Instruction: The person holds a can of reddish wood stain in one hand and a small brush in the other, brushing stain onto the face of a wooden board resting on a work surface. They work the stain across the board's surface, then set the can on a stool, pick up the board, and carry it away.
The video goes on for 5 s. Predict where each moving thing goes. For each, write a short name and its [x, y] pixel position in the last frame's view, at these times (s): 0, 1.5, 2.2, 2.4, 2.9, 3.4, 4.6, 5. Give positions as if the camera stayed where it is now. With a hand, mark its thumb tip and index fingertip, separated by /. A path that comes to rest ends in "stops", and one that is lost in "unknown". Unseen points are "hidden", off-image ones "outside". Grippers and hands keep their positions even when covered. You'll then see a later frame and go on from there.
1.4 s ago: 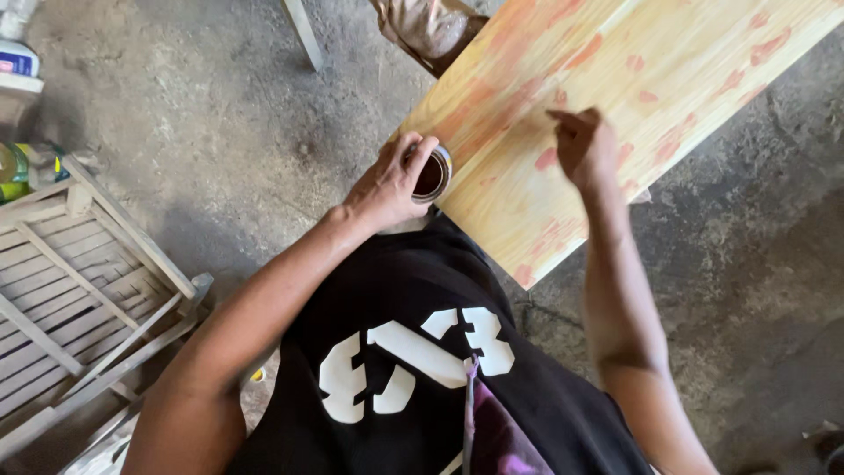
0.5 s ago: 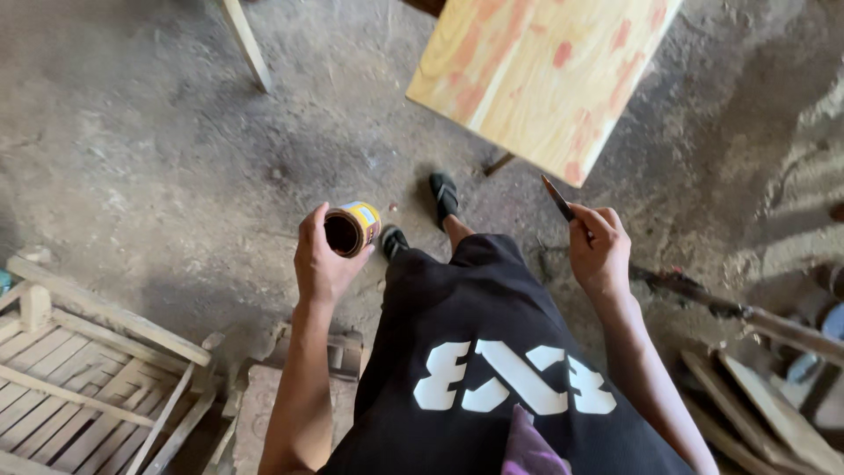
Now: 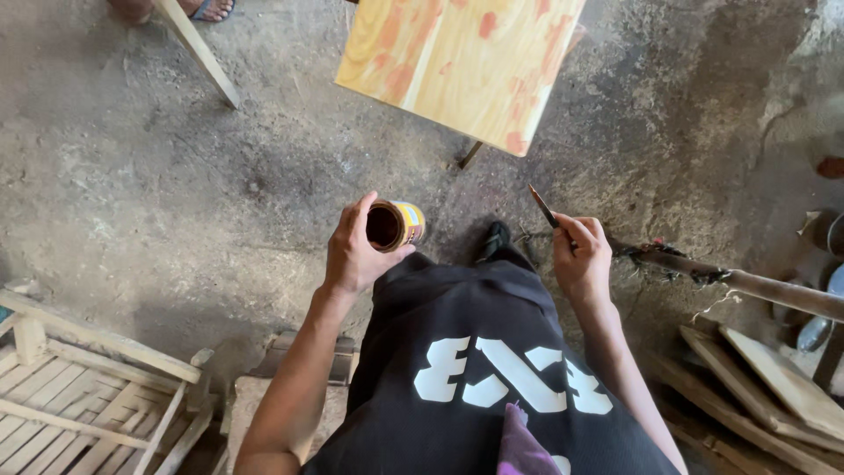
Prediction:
small open can with yellow label: [393, 226] outside outside outside outside [543, 3] stops
narrow putty knife with dark handle: [545, 208] outside outside outside outside outside outside outside
left hand: [409, 248]/[372, 193] outside outside outside outside [567, 22]/outside [565, 21]/outside [568, 16]/outside
right hand: [559, 232]/[557, 216] outside outside outside outside outside outside outside

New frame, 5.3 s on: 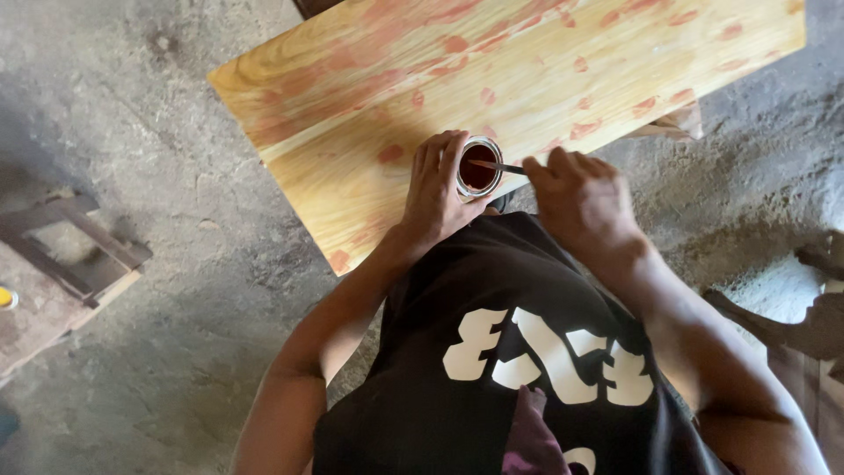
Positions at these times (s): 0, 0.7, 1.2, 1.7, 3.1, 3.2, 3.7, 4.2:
small open can with yellow label: [479, 166] [504, 159] [504, 148] [508, 143] hidden hidden hidden hidden
narrow putty knife with dark handle: [505, 168] [571, 187] [591, 150] [602, 161] [687, 7] outside outside outside
left hand: [490, 191]/[465, 133] [511, 189]/[498, 113] [508, 177]/[499, 97] [516, 159]/[510, 95] [584, 69]/[563, 46] [582, 68]/[560, 49] [582, 66]/[556, 63] [582, 68]/[561, 63]
right hand: [545, 183]/[535, 174] [596, 194]/[599, 192] [606, 174]/[608, 164] [614, 179]/[617, 166] [700, 28]/[698, 14] [703, 4]/outside outside outside

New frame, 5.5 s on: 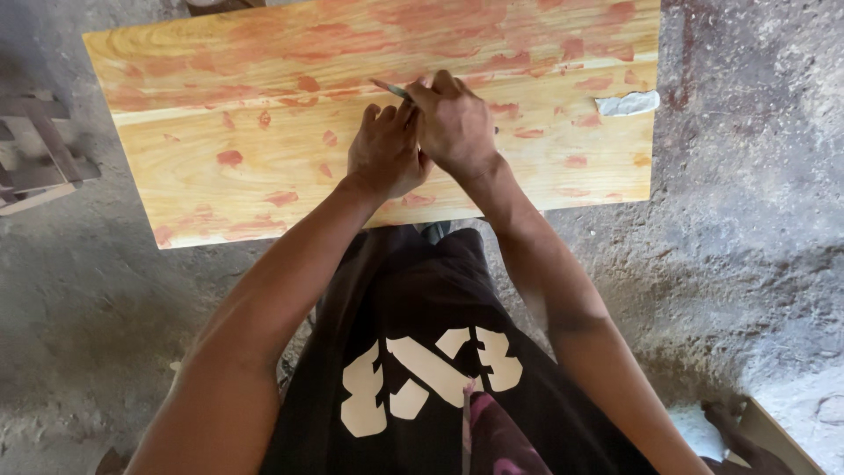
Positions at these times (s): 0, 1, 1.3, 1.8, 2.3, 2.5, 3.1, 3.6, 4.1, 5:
small open can with yellow label: hidden hidden hidden hidden [416, 164] [416, 162] hidden hidden hidden [328, 194]
narrow putty knife with dark handle: [397, 91] [518, 24] [514, 20] [562, 20] [527, 33] [607, 7] [608, 18] [580, 25] [626, 32] [472, 216]
left hand: [424, 151]/[418, 112] [427, 154]/[420, 119] [425, 154]/[417, 121] [423, 156]/[412, 133] [423, 158]/[410, 135] [422, 157]/[410, 134] [416, 155]/[407, 133] [414, 157]/[405, 137] [414, 155]/[407, 137] [330, 220]/[306, 166]
right hand: [426, 98]/[415, 86] [529, 40]/[521, 15] [527, 33]/outside [560, 29]/[552, 2] [550, 31]/[532, 19] [603, 21]/[592, 0] [600, 27]/[585, 2] [607, 33]/[596, 8] [609, 56]/[605, 40] [483, 238]/[480, 226]

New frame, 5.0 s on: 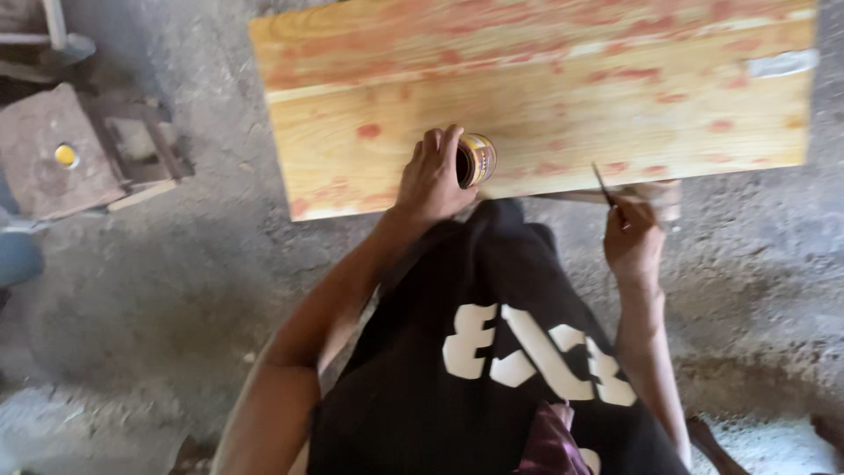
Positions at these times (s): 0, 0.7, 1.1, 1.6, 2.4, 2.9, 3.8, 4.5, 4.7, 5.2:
small open can with yellow label: [473, 160] [331, 187] [330, 188] [325, 181] [227, 153] [215, 138] [207, 135] [218, 144] [213, 142] [211, 143]
narrow putty knife with dark handle: [603, 186] [488, 197] [474, 187] [480, 225] [394, 151] [388, 139] [346, 123] [321, 108] [297, 116] [360, 198]
left hand: [468, 188]/[459, 130] [352, 206]/[307, 154] [353, 209]/[303, 162] [347, 202]/[297, 156] [246, 184]/[214, 121] [236, 171]/[199, 108] [230, 168]/[190, 105] [238, 174]/[203, 111] [234, 174]/[196, 111] [230, 173]/[194, 110]
right hand: [616, 208]/[613, 196] [502, 216]/[496, 201] [492, 210]/[486, 196] [494, 243]/[489, 228] [404, 174]/[402, 154] [384, 147]/[383, 130] [354, 135]/[342, 121] [333, 134]/[318, 115] [311, 126]/[296, 110] [368, 209]/[364, 197]

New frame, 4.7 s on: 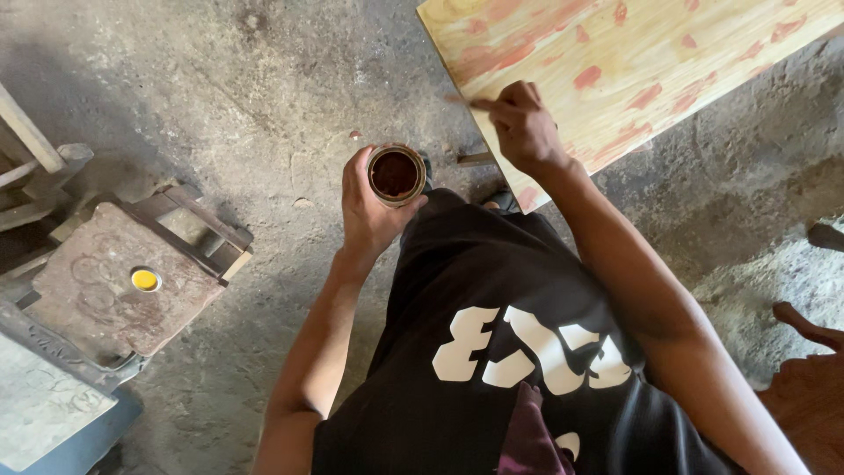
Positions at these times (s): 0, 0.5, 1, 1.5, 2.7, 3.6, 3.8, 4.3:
small open can with yellow label: [396, 174] [387, 178] [415, 164] [443, 166] [539, 183] [527, 213] [538, 188] [647, 51]
narrow putty knife with dark handle: [471, 102] [545, 162] [535, 185] [588, 190] [622, 127] [664, 152] [679, 123] outside
left hand: [423, 199]/[372, 147] [414, 200]/[361, 148] [435, 195]/[398, 133] [458, 197]/[431, 132] [555, 203]/[522, 159] [543, 222]/[506, 197] [555, 199]/[515, 177] [656, 80]/[633, 22]
right hand: [489, 106]/[471, 95] [564, 168]/[548, 159] [554, 206]/[548, 192] [599, 209]/[596, 198] [638, 144]/[627, 128] [684, 168]/[677, 155] [698, 137]/[688, 122] [824, 3]/outside

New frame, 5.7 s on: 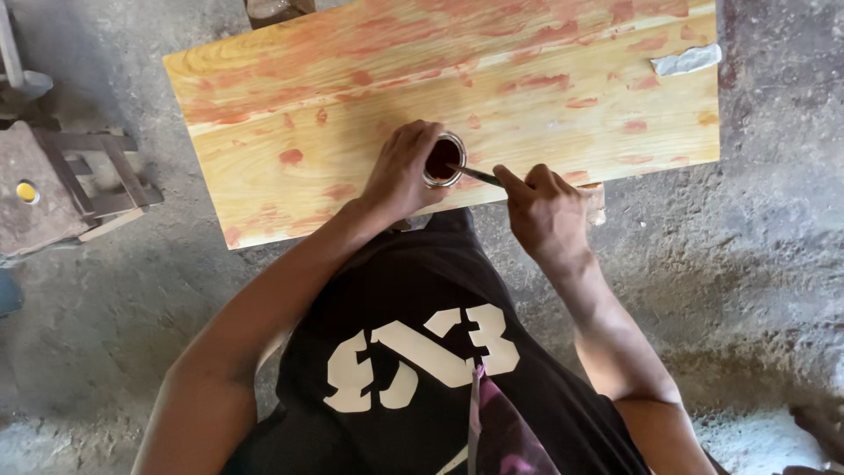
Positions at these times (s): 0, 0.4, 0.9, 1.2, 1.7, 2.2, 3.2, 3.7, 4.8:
small open can with yellow label: [444, 160] [451, 161] [404, 139] [415, 142] stops
narrow putty knife with dark handle: [479, 175] [460, 165] [492, 91] [461, 39] [445, 36] [439, 35] [411, 27] [427, 50] [435, 57]
left hand: [447, 187]/[441, 125] [448, 185]/[447, 128] [429, 156]/[398, 93] [429, 142]/[407, 119] [429, 144]/[410, 131] stops
right hand: [521, 184]/[506, 171] [475, 175]/[476, 176] [515, 109]/[508, 100] [482, 52]/[464, 30] [465, 54]/[451, 28] [459, 48]/[442, 25] [433, 24]/[413, 6] [446, 55]/[437, 46] [447, 78]/[432, 67]

